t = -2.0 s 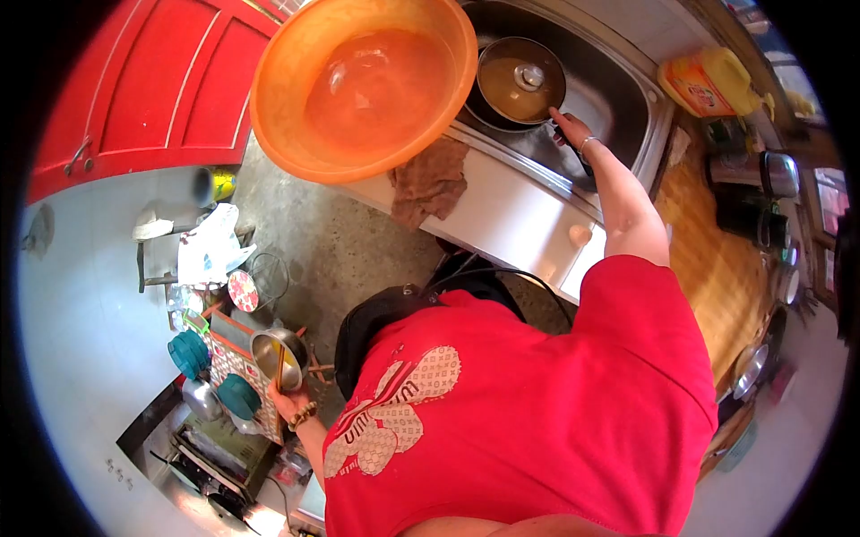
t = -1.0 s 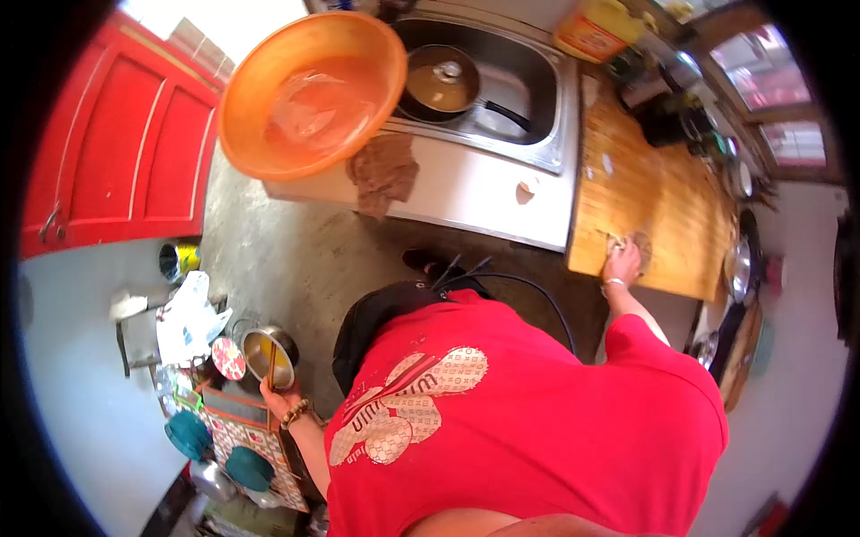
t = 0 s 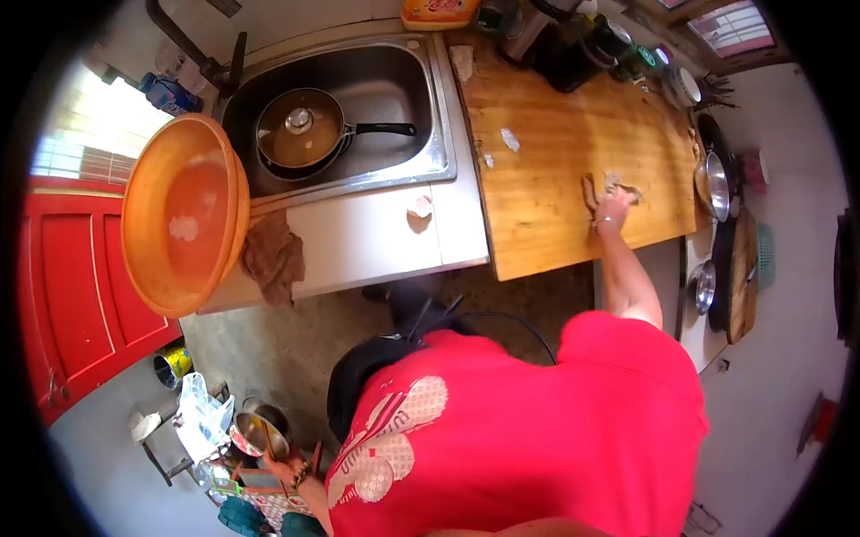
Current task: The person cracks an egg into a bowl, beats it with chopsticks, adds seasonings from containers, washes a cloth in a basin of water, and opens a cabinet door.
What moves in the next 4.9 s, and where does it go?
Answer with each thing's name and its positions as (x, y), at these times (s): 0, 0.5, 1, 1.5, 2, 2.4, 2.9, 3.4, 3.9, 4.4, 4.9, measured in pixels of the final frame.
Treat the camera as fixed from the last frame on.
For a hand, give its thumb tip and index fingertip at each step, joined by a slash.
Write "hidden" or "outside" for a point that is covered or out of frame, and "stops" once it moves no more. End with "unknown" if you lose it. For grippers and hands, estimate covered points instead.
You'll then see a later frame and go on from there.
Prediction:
small steel mixing bowl: (261, 431) (321, 453) (373, 452) (473, 380) (462, 396) (470, 379) (513, 283) (529, 250) (546, 231) (488, 393) (451, 513)
pair of wooden chopsticks: (267, 440) (327, 461) (388, 470) (457, 418) (442, 429) (464, 408) (504, 307) (526, 268) (541, 246) (475, 429) (460, 527)
small beige wiping cloth: (615, 192) (631, 212) (626, 192) (619, 169) (501, 235) (553, 103) (668, 184) (661, 124) (680, 151) (613, 227) (197, 220)
left hand: (264, 449)/(266, 437) (325, 471)/(326, 460) (382, 466)/(375, 455) (447, 414)/(439, 413) (432, 427)/(425, 422) (453, 407)/(444, 400) (497, 299)/(486, 293) (519, 256)/(514, 251) (536, 234)/(528, 227) (467, 420)/(471, 433) (453, 531)/(454, 531)
right hand: (610, 195)/(617, 186) (645, 205)/(632, 202) (635, 120)/(631, 118) (622, 193)/(612, 179) (519, 256)/(502, 250) (563, 115)/(555, 106) (660, 189)/(659, 180) (663, 133)/(661, 123) (676, 160)/(676, 149) (612, 211)/(611, 204) (165, 176)/(165, 177)

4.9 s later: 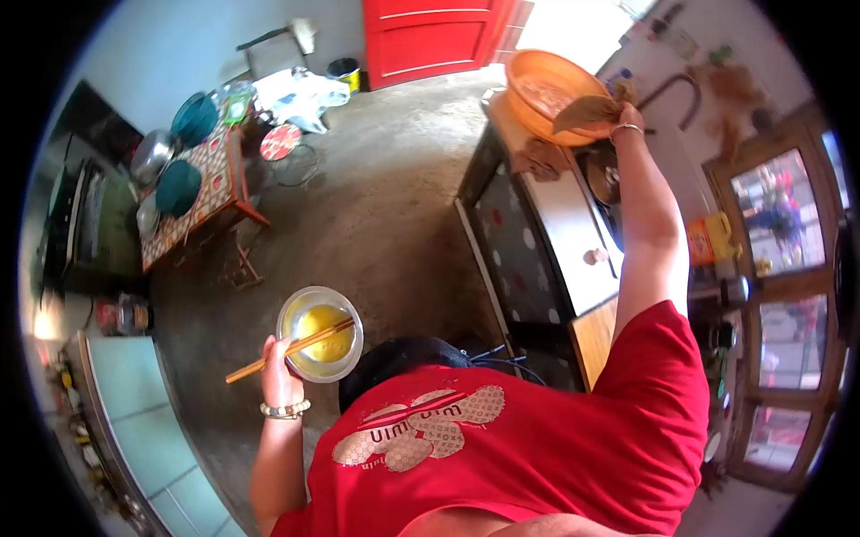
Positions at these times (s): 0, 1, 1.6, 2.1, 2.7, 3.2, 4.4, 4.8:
small steel mixing bowl: (320, 334) (196, 326) (126, 407) (88, 398) (76, 392) stops
pair of wooden chopsticks: (290, 350) (191, 359) (133, 428) (93, 415) (78, 403) stops
left hand: (283, 340)/(282, 342) (184, 357)/(188, 362) (129, 427)/(132, 427) (90, 414)/(93, 414) (76, 402)/(78, 403) (76, 402)/(80, 402) (72, 436)/(74, 437) (71, 436)/(72, 437)
right hand: (622, 99)/(616, 97) (324, 155)/(324, 151) (256, 246)/(263, 246) (128, 276)/(130, 275) (129, 298)/(132, 297) (104, 302)/(107, 300) (103, 324)/(107, 322) (67, 357)/(68, 356)

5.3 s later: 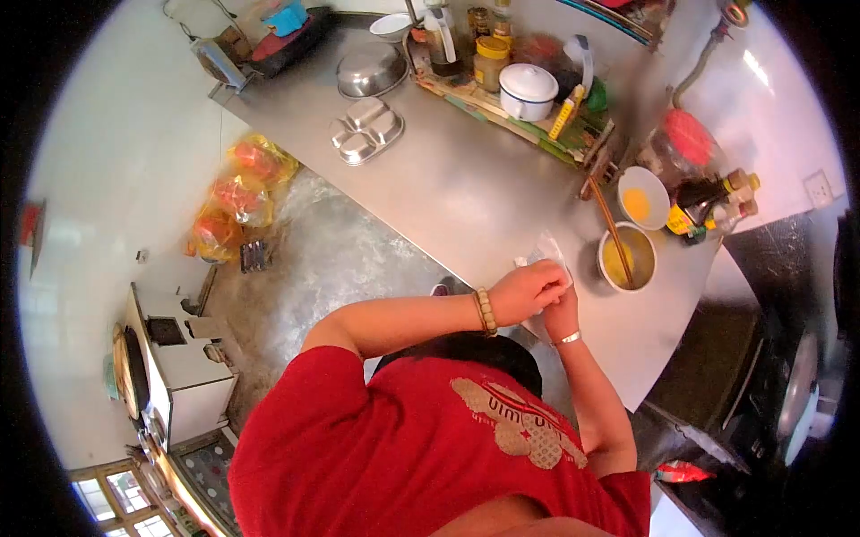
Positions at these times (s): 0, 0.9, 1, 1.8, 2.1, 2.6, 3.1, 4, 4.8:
white plastic seasoning bag: (547, 266) (514, 183) (515, 181) (525, 173) (526, 175) (524, 177) (525, 173) (530, 180) (524, 175)
large steel basin: (370, 70) (370, 68) (371, 68) (365, 61) (359, 64) (364, 81) (314, 80) (344, 36) (344, 36)
steel divided tray: (367, 130) (367, 130) (367, 130) (367, 130) (367, 130) (367, 130) (367, 130) (367, 130) (349, 151)
left hand: (557, 290)/(559, 277) (362, 53)/(343, 56) (363, 56)/(346, 53) (357, 57)/(343, 32) (351, 63)/(336, 39) (339, 73)/(328, 68) (292, 102)/(298, 97) (323, 83)/(324, 78) (325, 170)/(322, 139)
right hand: (541, 282)/(556, 258) (519, 173)/(528, 173) (518, 172)/(529, 174) (524, 164)/(535, 169) (524, 167)/(540, 168) (524, 165)/(536, 172) (523, 165)/(533, 169) (528, 170)/(543, 173) (523, 166)/(533, 174)

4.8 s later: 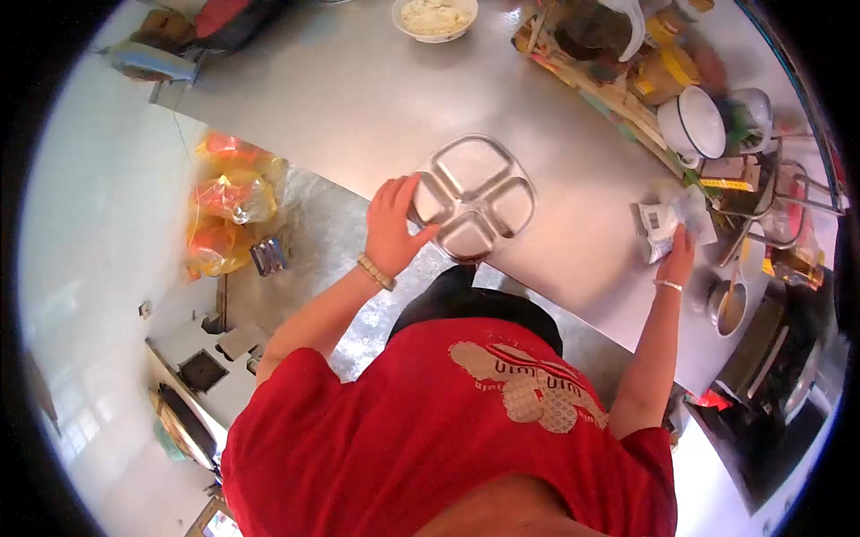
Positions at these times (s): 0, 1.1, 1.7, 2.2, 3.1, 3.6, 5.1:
pair of wooden chopsticks: (734, 285) (734, 285) (734, 285) (734, 285) (722, 297) (717, 297) (728, 307)
white plastic seasoning bag: (671, 222) (665, 228) (696, 342) (740, 390) (746, 364) (740, 358) (738, 361)
steel divided tray: (470, 197) (280, 59) (293, 71) stops
left hand: (433, 228)/(416, 179) (278, 71)/(267, 70) (513, 261)/(520, 245) (703, 301)/(697, 283) (733, 296)/(728, 293) (727, 297)/(723, 292) (737, 313)/(731, 310)
right hand: (683, 227)/(679, 222) (685, 232)/(684, 227) (710, 351)/(709, 336) (749, 401)/(751, 390) (754, 371)/(751, 366) (750, 367)/(749, 360) (746, 375)/(744, 362)

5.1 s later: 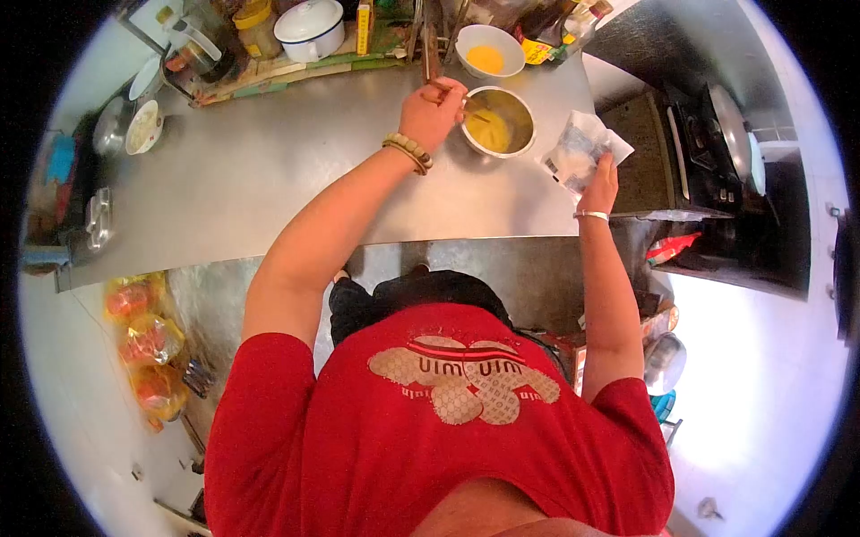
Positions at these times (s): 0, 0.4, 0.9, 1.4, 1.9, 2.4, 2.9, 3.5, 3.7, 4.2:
pair of wooden chopsticks: (457, 102) (461, 99) (462, 118) (465, 120) (459, 114) (458, 112) (462, 110) (466, 118) (471, 123) (465, 161)
white plastic seasoning bag: (585, 150) (576, 138) (574, 148) (569, 145) (561, 140) (565, 141) (571, 144) (610, 138) (604, 110) (415, 29)
left hand: (465, 94)/(467, 101) (465, 89)/(467, 100) (463, 93)/(465, 104) (457, 96)/(461, 110) (458, 98)/(460, 110) (460, 101)/(461, 113) (473, 100)/(471, 112) (467, 100)/(466, 111) (469, 104)/(469, 112) (480, 153)/(485, 146)
right hand: (608, 153)/(598, 146) (600, 139)/(591, 134) (598, 140)/(592, 136) (589, 136)/(588, 137) (583, 131)/(587, 135) (583, 131)/(585, 132) (593, 137)/(590, 133) (638, 142)/(626, 127) (638, 118)/(624, 104) (434, 14)/(435, 10)

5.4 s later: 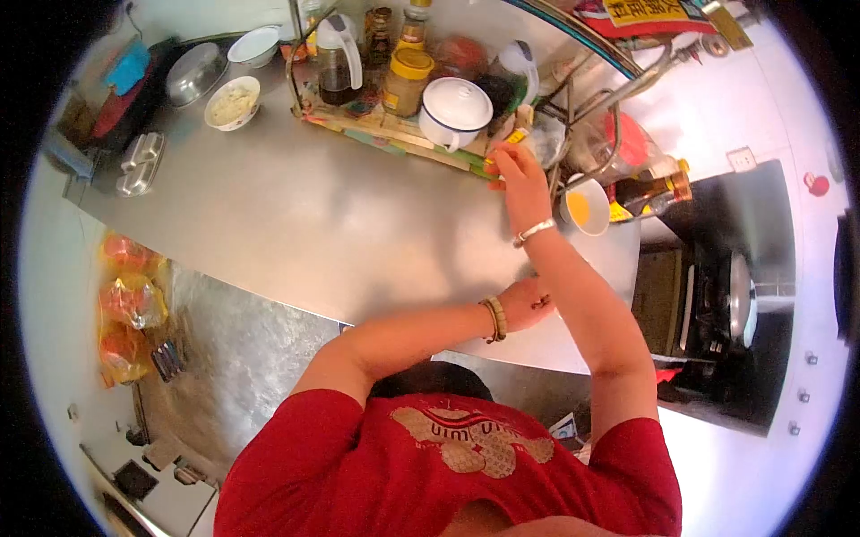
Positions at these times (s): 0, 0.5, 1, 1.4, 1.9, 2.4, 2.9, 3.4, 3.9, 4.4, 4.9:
pair of wooden chopsticks: (542, 302) (542, 302) (542, 303) (543, 298) (543, 292) (543, 292) (545, 293) (547, 292) (550, 292) (551, 290) (561, 294)
yellow jar lid: (411, 63) (406, 55) (369, 197) (379, 199) stops
small cream plastic spoon: hidden hidden hidden (405, 62) (409, 61) (421, 58) (421, 58) (419, 60) (434, 50) (439, 53) (610, 201)
right hand: (502, 153)/(496, 150) (392, 73)/(421, 35) (374, 209)/(362, 169) (408, 56)/(416, 43) (411, 57)/(414, 51) (439, 43)/(447, 44) (430, 43)/(435, 42) (429, 48)/(431, 50) (460, 38)/(465, 40) (476, 48)/(473, 55) (645, 223)/(637, 221)

